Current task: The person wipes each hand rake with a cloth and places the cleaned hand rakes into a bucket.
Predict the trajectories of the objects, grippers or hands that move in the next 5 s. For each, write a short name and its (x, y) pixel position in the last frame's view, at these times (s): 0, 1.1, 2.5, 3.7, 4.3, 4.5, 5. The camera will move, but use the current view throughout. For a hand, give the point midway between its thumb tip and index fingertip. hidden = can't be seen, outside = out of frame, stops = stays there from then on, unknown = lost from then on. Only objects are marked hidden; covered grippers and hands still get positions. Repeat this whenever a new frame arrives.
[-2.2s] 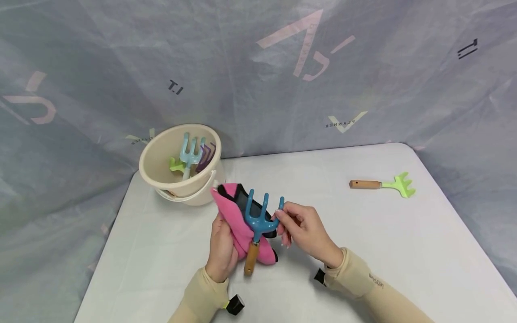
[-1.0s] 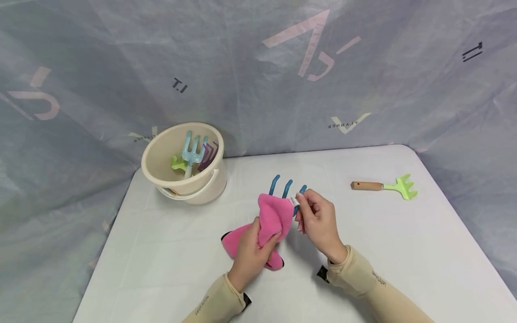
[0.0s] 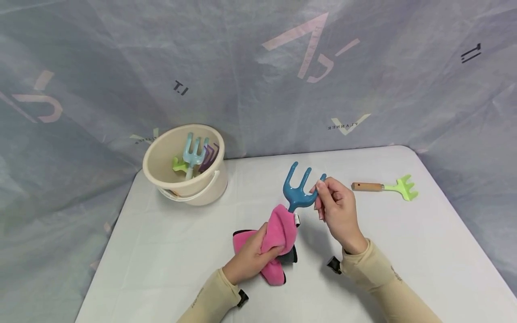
blue hand rake with wooden handle: (292, 207) (285, 197) (261, 221) (268, 207) (271, 205) (267, 199) (307, 225)
pink and gray cloth: (273, 240) (255, 240) (233, 223) (264, 238) (263, 233) (264, 233) (280, 248)
left hand: (284, 237) (254, 223) (230, 209) (273, 229) (272, 228) (272, 228) (288, 243)
right hand: (316, 189) (315, 190) (279, 225) (281, 216) (277, 210) (275, 209) (304, 205)

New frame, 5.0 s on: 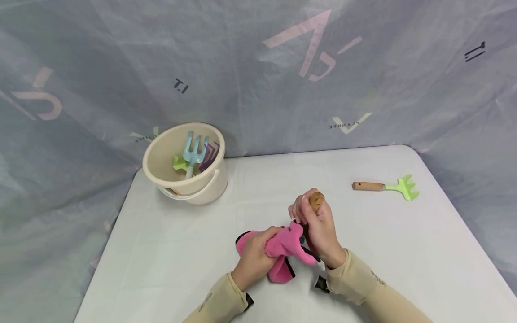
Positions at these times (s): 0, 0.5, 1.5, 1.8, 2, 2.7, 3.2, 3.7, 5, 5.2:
blue hand rake with wooden handle: (308, 224) (309, 224) (326, 201) (313, 189) (311, 189) (258, 157) (203, 153) (194, 171) stops
pink and gray cloth: (280, 247) (285, 255) (269, 245) (269, 247) (269, 245) (269, 244) (223, 244) (223, 243) stops
left hand: (289, 242) (292, 249) (263, 235) (267, 251) (266, 248) (262, 244) (219, 237) (218, 237) (220, 236) (222, 234)
right hand: (305, 204) (334, 210) (342, 176) (327, 177) (323, 177) (276, 152) (222, 146) (239, 154) (356, 188) (358, 187)

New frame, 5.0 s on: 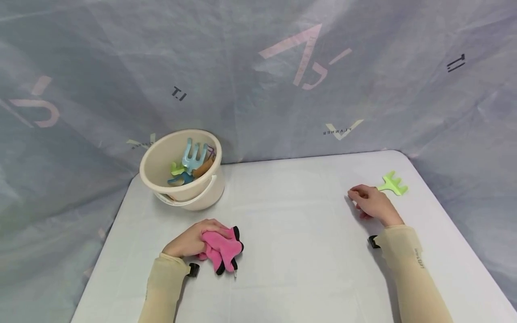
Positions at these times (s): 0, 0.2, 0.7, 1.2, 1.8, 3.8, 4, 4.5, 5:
green hand rake with wooden handle: (380, 188) (379, 187) (367, 181) (359, 184) (357, 181) (275, 236) (276, 239) (272, 239) (271, 248)
pink and gray cloth: (221, 249) (223, 246) (229, 233) (233, 242) (228, 237) (253, 235) (257, 237) (255, 245) (251, 253)
left hand: (217, 242) (219, 240) (229, 232) (234, 241) (222, 212) (243, 215) (252, 226) (249, 230) (250, 244)
right hand: (350, 193) (352, 192) (357, 196) (365, 193) (354, 186) (274, 244) (276, 248) (270, 248) (276, 258)

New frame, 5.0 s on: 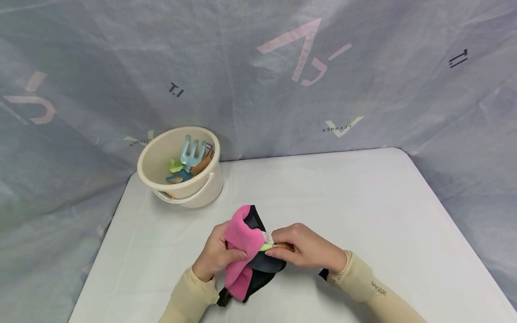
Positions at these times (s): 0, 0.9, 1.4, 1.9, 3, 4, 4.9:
green hand rake with wooden handle: (268, 247) (265, 241) (268, 239) (270, 237) (274, 227) (274, 232) (265, 236)
pink and gray cloth: (249, 251) (249, 251) (250, 250) (251, 251) (251, 245) (250, 244) (241, 236)
left hand: (247, 242) (233, 214) (243, 220) (240, 213) (240, 218) (248, 219) (239, 221)
right hand: (274, 256) (263, 246) (267, 245) (267, 244) (271, 233) (270, 239) (265, 239)

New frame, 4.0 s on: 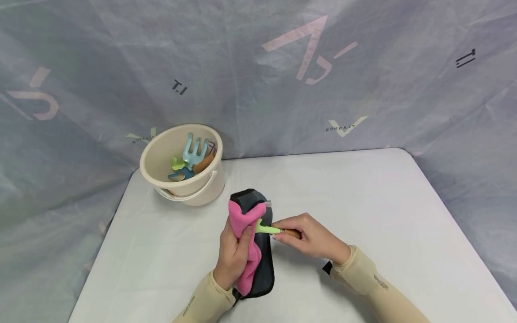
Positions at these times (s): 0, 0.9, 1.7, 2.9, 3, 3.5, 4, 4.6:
green hand rake with wooden handle: (276, 231) (267, 235) (272, 216) (267, 233) (265, 231) (263, 204) (263, 212) (277, 222)
pink and gray cloth: (252, 242) (243, 234) (259, 234) (255, 236) (255, 237) (261, 236) (254, 240) (267, 243)
left hand: (251, 218) (242, 219) (242, 211) (248, 216) (248, 216) (265, 228) (255, 226) (273, 240)
right hand: (272, 238) (267, 238) (271, 225) (264, 239) (265, 240) (265, 236) (273, 236) (284, 232)

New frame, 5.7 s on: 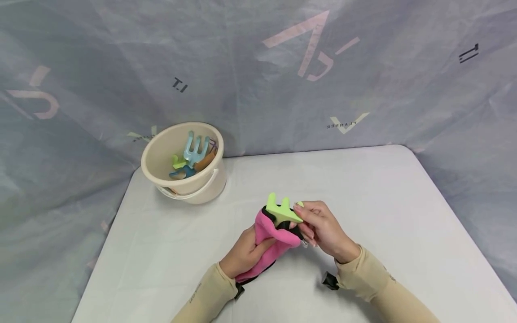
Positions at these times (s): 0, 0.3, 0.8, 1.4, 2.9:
green hand rake with wooden handle: (279, 221) (283, 216) (284, 210) (305, 189) hidden
pink and gray cloth: (271, 240) (270, 225) (266, 234) (263, 234) hidden
left hand: (279, 228) (270, 223) (264, 232) (255, 228) unknown
right hand: (294, 218) (298, 218) (314, 203) (339, 189) unknown

